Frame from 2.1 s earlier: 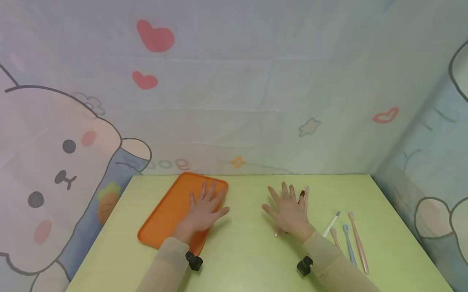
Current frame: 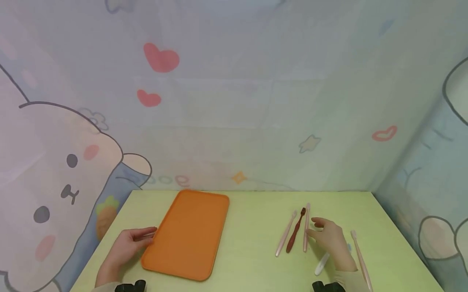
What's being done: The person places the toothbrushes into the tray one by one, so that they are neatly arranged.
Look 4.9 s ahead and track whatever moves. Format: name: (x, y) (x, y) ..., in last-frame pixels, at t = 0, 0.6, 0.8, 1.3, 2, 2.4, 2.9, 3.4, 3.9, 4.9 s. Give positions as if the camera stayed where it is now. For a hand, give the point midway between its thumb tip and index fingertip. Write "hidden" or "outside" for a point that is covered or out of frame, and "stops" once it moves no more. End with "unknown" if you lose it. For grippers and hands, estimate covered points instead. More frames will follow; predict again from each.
pink toothbrush: (306, 228) (306, 228) (306, 228) (309, 229) (311, 230) (312, 230) (312, 230) (308, 225) (291, 221) (226, 227)
left hand: (160, 228) (164, 230) (167, 229) (167, 231) stops
right hand: (303, 218) (301, 219) (301, 220) (302, 219) (303, 218) (304, 220) (306, 219) (302, 214) (286, 211) (225, 219)

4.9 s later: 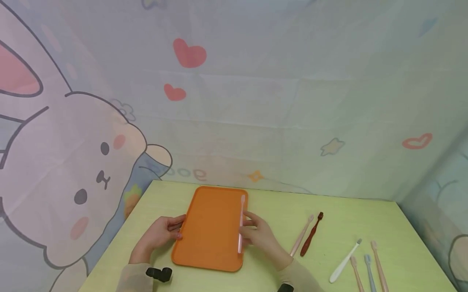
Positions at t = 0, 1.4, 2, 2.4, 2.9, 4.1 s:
pink toothbrush: (241, 224) (195, 222) (191, 223) stops
right hand: (240, 215) (195, 215) (191, 219) (190, 218) (189, 218) (215, 215)

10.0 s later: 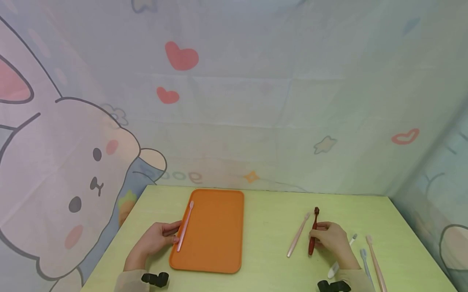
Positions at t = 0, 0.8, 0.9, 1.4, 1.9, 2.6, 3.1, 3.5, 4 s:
dark red toothbrush: (314, 231) (310, 227) (308, 226) (290, 226) (261, 232) (237, 233) (231, 232) (223, 231) (213, 232)
right hand: (307, 223) (303, 219) (301, 218) (284, 218) (256, 224) (235, 224) (230, 223) (223, 222) (213, 222)

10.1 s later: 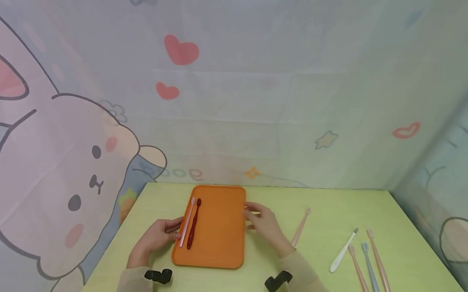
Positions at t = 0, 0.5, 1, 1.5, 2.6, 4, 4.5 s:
right hand: (243, 204) (286, 207) (308, 216) (302, 220) (297, 224) stops

